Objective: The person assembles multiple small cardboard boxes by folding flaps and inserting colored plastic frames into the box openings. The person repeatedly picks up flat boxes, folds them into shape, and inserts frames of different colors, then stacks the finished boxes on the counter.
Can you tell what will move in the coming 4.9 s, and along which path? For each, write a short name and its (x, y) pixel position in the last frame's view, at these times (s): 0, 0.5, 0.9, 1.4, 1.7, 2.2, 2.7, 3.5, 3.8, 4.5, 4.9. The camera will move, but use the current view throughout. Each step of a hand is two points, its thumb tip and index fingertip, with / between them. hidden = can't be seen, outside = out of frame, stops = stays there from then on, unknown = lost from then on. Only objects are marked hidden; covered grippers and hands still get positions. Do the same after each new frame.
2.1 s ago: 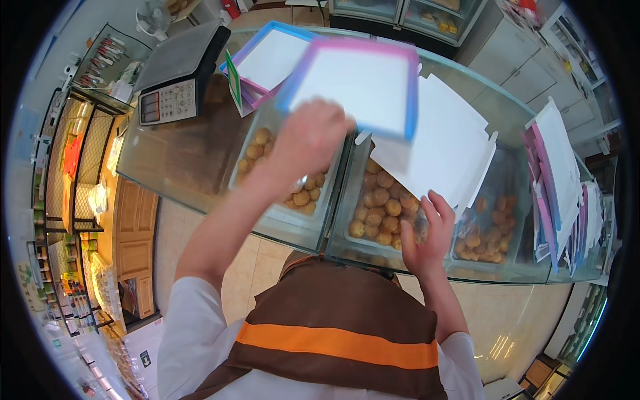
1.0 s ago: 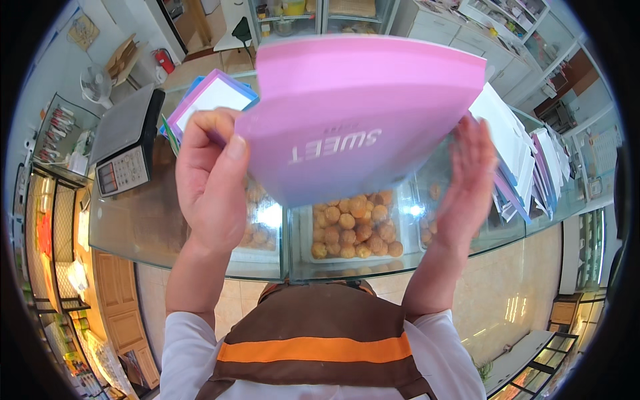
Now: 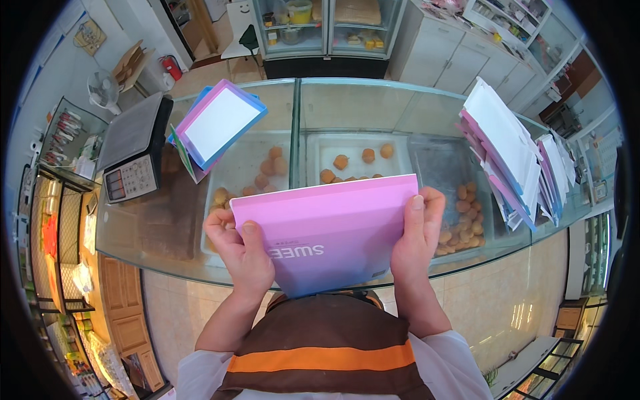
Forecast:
pink and blue cardboard box: (328, 232) (342, 233) (345, 222) (333, 172) (325, 210) (323, 206) (325, 196) (323, 170) (339, 195) (321, 235) (322, 240)
left hand: (242, 219)/(240, 206) (255, 215)/(260, 214) (249, 198)/(258, 194) (232, 175)/(241, 178) (284, 262)/(283, 258) (286, 264)/(290, 261) (359, 252)/(361, 246) (282, 209)/(287, 199) (250, 211)/(272, 196) (251, 211)/(251, 209) (252, 214)/(260, 213)
right hand: (421, 195)/(401, 198) (427, 208)/(417, 216) (439, 204)/(434, 202) (429, 181)/(415, 177) (374, 261)/(371, 260) (381, 254)/(358, 235) (377, 245)/(366, 216) (377, 216)/(403, 180) (402, 182)/(390, 173) (392, 204)/(389, 208) (393, 211)/(384, 211)

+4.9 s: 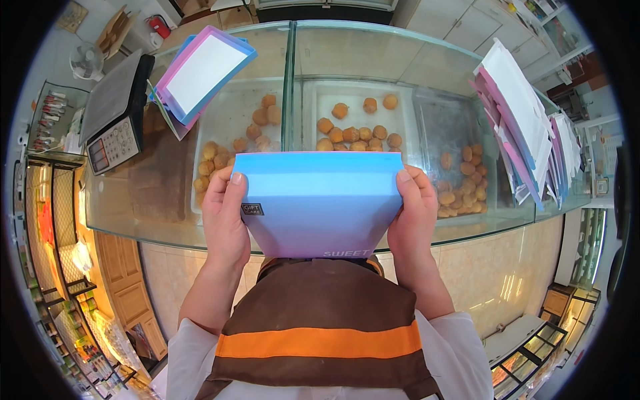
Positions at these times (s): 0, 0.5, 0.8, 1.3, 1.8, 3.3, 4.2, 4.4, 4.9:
pink and blue cardboard box: (320, 203) (330, 202) (323, 188) (321, 178) (329, 164) (197, 56) stops
pink and blue cardboard box: hidden hidden hidden hidden hidden (515, 95) (508, 84) (407, 113) (365, 143)
pink and blue cardboard box: hidden hidden hidden hidden hidden hidden hidden (421, 121) (338, 176)
left hand: (236, 173)/(246, 170) (268, 253)/(269, 249) (279, 235)/(287, 228) (290, 235)/(289, 230) (363, 224)/(363, 220) (195, 99)/(192, 100) (243, 170)/(238, 159) (262, 174)/(257, 157) (233, 120)/(213, 79)
right hand: (403, 170)/(393, 169) (402, 247)/(395, 234) (374, 232)/(365, 225) (385, 220)/(356, 195) (382, 220)/(376, 200) (491, 126)/(508, 114) (511, 100)/(513, 100) (412, 159)/(412, 159) (523, 166)/(508, 149)

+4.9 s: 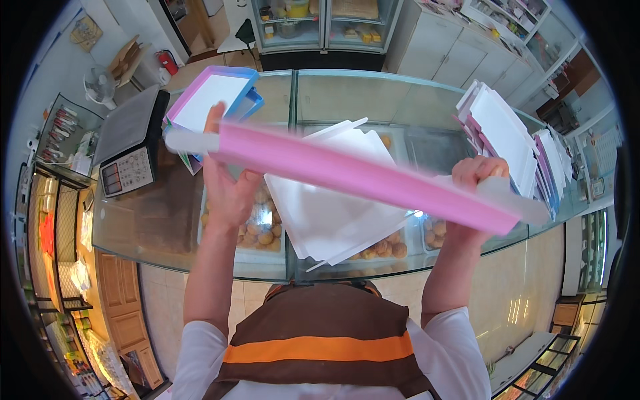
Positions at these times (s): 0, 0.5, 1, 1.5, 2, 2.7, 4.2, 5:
pink and blue cardboard box: (355, 175) (338, 178) (323, 189) (323, 225) (319, 146) (333, 189) (324, 182) (322, 178)
left hand: (251, 157)/(234, 123) (213, 191)/(221, 148) (207, 179)/(195, 161) (233, 205)/(244, 203) (194, 158)/(207, 125) (291, 245)/(293, 242) (307, 246)/(310, 233) (343, 242)/(347, 230)
right hand: (490, 180)/(476, 169) (467, 190)/(438, 157) (438, 171)/(428, 156) (413, 190)/(405, 198) (471, 128)/(447, 117) (375, 239)/(368, 234) (376, 228)/(359, 219) (355, 230)/(356, 228)

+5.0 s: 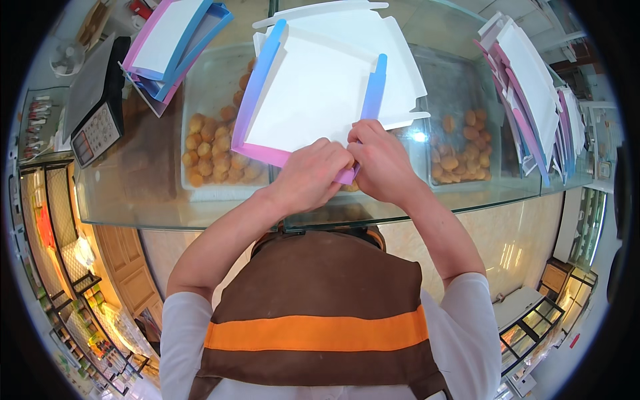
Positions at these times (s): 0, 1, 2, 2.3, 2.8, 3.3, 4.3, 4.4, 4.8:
pink and blue cardboard box: (312, 100) (288, 99) (303, 173) (303, 173) (308, 178) (309, 181) (309, 144) stops
left hand: (340, 179)/(345, 165) (296, 167)/(290, 167) (195, 167)/(188, 139) (197, 170)/(203, 155) (201, 167)/(217, 157) (217, 241)/(222, 229) (275, 213)/(272, 209) (279, 213)/(275, 207) (274, 211)/(266, 207)
right hand: (355, 164)/(357, 162) (332, 181)/(338, 142) (411, 133)/(398, 122) (408, 136)/(403, 146) (400, 153)/(400, 139) (404, 218)/(400, 212) (369, 206)/(349, 192) (344, 207)/(330, 198) (309, 208)/(303, 205)

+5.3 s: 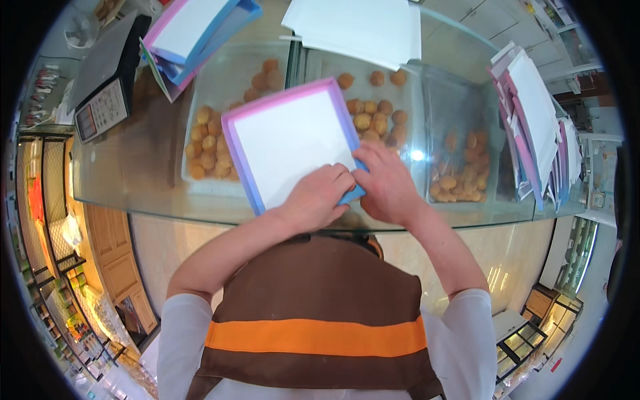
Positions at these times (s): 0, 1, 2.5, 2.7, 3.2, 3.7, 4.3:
pink and blue cardboard box: (293, 148) (311, 144) (192, 16) stops
pink and blue cardboard box: (355, 26) (355, 26) (369, 36) (416, 35) (479, 188) (494, 193) (455, 200)
left hand: (344, 209)/(348, 189) (325, 220)/(326, 214) (263, 189)/(251, 170) (262, 139)/(233, 107) (338, 127)/(359, 90) (345, 151)/(331, 124) (327, 161)/(347, 159)
right hand: (371, 189)/(358, 176) (353, 221)/(354, 215) (382, 77)/(381, 68) (487, 117)/(481, 108) (530, 191)/(505, 143) (531, 152)/(516, 151) (491, 173)/(476, 167)

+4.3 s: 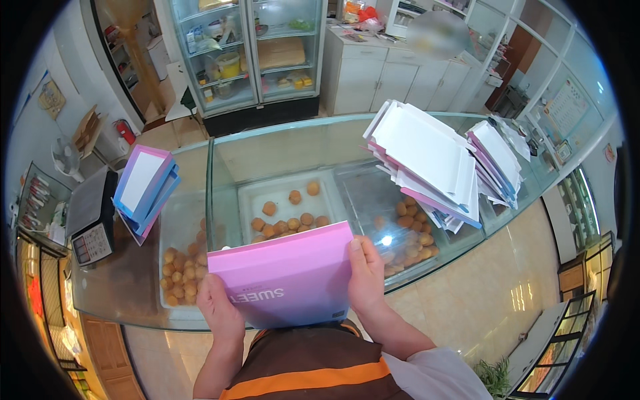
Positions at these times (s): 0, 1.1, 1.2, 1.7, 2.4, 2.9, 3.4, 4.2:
pink and blue cardboard box: (285, 277) (275, 261) (274, 259) (273, 253) (280, 244) (254, 213) (267, 262) (274, 276)
left hand: (208, 273)/(227, 270) (254, 313)/(262, 307) (252, 311)/(259, 306) (262, 309)/(264, 304) (316, 295)/(321, 290) (177, 256)/(205, 239) (199, 248)/(202, 230) (208, 264)/(209, 264)
right hand: (351, 241)/(339, 242) (330, 298)/(325, 297) (326, 293)/(316, 289) (339, 285)/(308, 272) (334, 289)/(331, 282) (329, 239)/(345, 211) (320, 233)/(309, 228) (338, 246)/(339, 253)

